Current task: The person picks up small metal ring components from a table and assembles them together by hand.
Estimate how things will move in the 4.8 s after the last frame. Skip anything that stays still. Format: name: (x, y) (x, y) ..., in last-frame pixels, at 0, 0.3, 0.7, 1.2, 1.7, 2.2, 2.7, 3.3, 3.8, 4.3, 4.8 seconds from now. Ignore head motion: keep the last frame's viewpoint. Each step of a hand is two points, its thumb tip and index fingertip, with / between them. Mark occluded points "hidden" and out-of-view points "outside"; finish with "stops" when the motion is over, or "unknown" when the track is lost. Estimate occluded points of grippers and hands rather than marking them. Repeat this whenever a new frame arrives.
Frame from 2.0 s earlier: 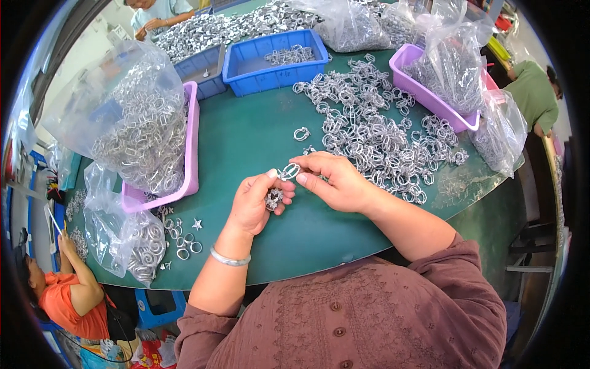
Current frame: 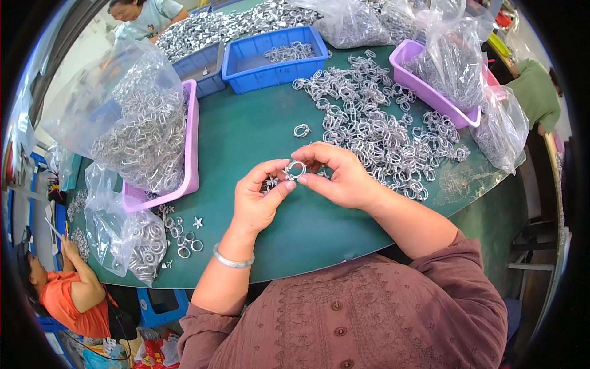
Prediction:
silver metal ring component: (295, 170) (296, 170) (293, 168) (292, 165) (300, 183) (302, 181) (332, 172) (402, 173) hidden hidden hidden
silver metal ring component: (268, 186) (269, 187) (268, 185) (267, 182) hidden hidden hidden hidden (326, 196) (311, 191) (278, 206)
silver metal ring component: hidden hidden hidden hidden hidden hidden hidden hidden (340, 187) (330, 176) (299, 183)
left hand: (292, 184)/(287, 162) (292, 184)/(287, 161) (291, 184)/(286, 161) (290, 179)/(285, 157) (302, 188)/(299, 172) (304, 187)/(300, 173) (326, 184)/(324, 161) (383, 184)/(386, 152) (338, 172)/(341, 157) (312, 161)/(328, 137) (276, 177)/(292, 143)
right hand: (303, 178)/(296, 158) (304, 179)/(297, 159) (302, 175)/(297, 160) (302, 172)/(298, 158) (316, 184)/(303, 177) (319, 186)/(309, 179) (352, 186)/(348, 176) (415, 187)/(426, 164) (517, 111)/(523, 106) (409, 157)/(410, 133) (313, 194)/(304, 171)

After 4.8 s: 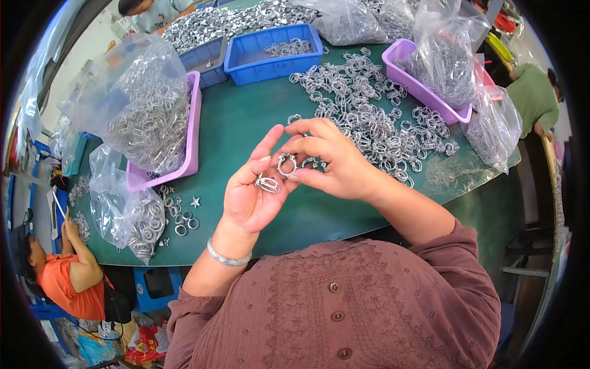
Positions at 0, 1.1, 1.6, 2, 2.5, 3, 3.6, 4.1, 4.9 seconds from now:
silver metal ring component: (267, 184) (278, 163) (263, 160) (254, 158) (265, 176) (270, 187) (274, 187) (238, 167) (162, 123)
silver metal ring component: (287, 164) (285, 193) (281, 187) (277, 183) (280, 164) (275, 169) (280, 169) (246, 147) (176, 102)
left hand: (266, 158)/(282, 129) (273, 162)/(291, 159) (259, 159)/(282, 146) (251, 160)/(270, 145) (249, 169)/(261, 154) (263, 171)/(272, 167) (268, 173)/(276, 165) (251, 159)/(264, 159) (166, 82)/(179, 73)
right hand: (299, 175)/(291, 154) (289, 174)/(286, 162) (292, 183)/(294, 169) (285, 192)/(286, 173) (287, 178)/(284, 163) (283, 181)/(280, 164) (288, 177)/(282, 158) (299, 248)/(271, 215) (393, 245)/(357, 219)

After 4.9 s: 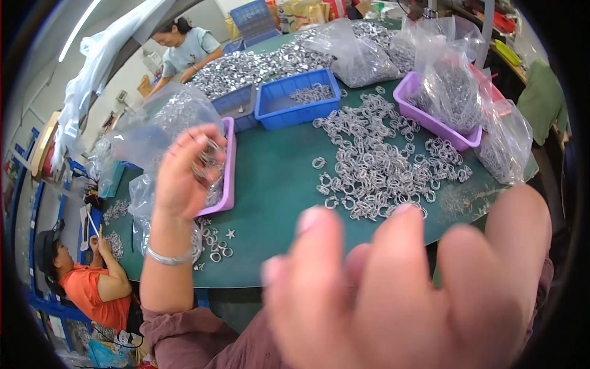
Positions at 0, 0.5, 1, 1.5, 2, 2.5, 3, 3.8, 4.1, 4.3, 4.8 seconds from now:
silver metal ring component: (319, 163) (319, 163) (315, 171) (311, 181) (307, 189) stops
left hand: (202, 137)/(211, 129) (144, 113)/(143, 112) (259, 186)/(260, 179) (292, 186)/(302, 185) (294, 191)/(302, 191) (293, 191)/(301, 192) (291, 190)/(301, 196) (294, 194)/(301, 189) (304, 201)/(301, 184) (305, 203)/(295, 178) (304, 203)/(295, 177)
right hand: (370, 259)/(333, 239) (365, 159)/(357, 147) (320, 164)/(305, 162) (314, 187)/(308, 172) (313, 198)/(307, 182) (315, 194)/(310, 181) (313, 195)/(308, 187) (316, 198)/(313, 187) (320, 197)/(314, 185) (318, 198)/(313, 172) (318, 198)/(312, 170)

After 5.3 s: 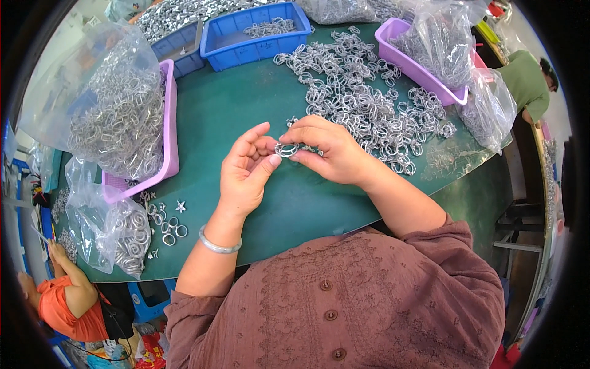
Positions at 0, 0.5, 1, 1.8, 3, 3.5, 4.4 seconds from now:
silver metal ring component: (286, 149) (285, 147) (275, 145) (269, 181) (267, 170) (265, 171) (259, 174)
silver metal ring component: hidden hidden hidden (285, 151) (274, 141) (279, 144) (271, 144)
left hand: (277, 158)/(267, 126) (276, 156)/(267, 123) (265, 149)/(267, 127) (278, 153)/(288, 155) (263, 143)/(277, 140) (263, 144)/(280, 145) (257, 143)/(271, 136)
right hand: (295, 157)/(286, 141) (294, 159)/(290, 136) (291, 156)/(290, 140) (299, 158)/(285, 143) (282, 157)/(275, 128) (289, 154)/(281, 134) (287, 146)/(274, 134)

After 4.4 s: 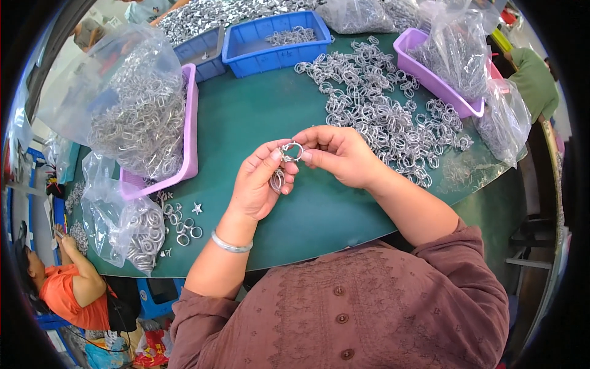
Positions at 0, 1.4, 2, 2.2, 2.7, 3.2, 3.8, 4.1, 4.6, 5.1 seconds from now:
silver metal ring component: (290, 152) (291, 152) (290, 157) (290, 161) (307, 162) (308, 155) stops
left hand: (276, 150)/(291, 144) (271, 147)/(287, 143) (271, 145)/(285, 150) (274, 148)/(285, 153) (301, 155)/(305, 154) (303, 154)/(309, 148) stops
right hand: (306, 154)/(294, 142) (303, 158)/(299, 147) (303, 159)/(297, 151) (300, 157)/(297, 156) (313, 159)/(315, 157) (317, 153)/(316, 153) stops

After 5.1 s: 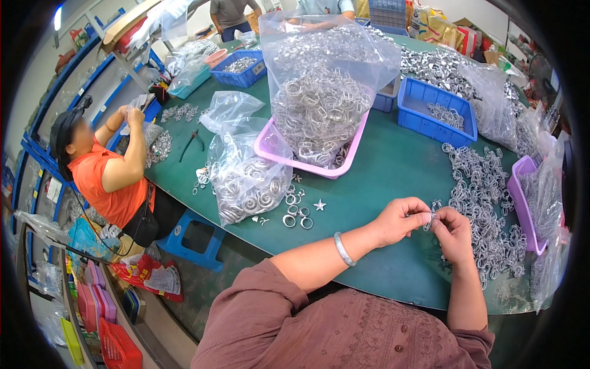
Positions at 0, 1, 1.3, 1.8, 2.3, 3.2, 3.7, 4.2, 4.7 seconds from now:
silver metal ring component: (430, 221) (419, 206) (420, 211) (421, 212) (420, 213) (422, 207) stops
left hand: (429, 215)/(430, 216) (414, 198)/(420, 199) (414, 199)/(420, 203) (418, 205)/(419, 205) (420, 208)/(417, 205) (411, 198)/(422, 198) (412, 199)/(422, 202) (412, 199)/(420, 205) (416, 203)/(422, 199)
right hand: (433, 221)/(434, 222) (436, 216)/(436, 210) (430, 220)/(429, 217) (425, 219)/(424, 217) (426, 217)/(422, 219) (424, 221)/(432, 207) stops

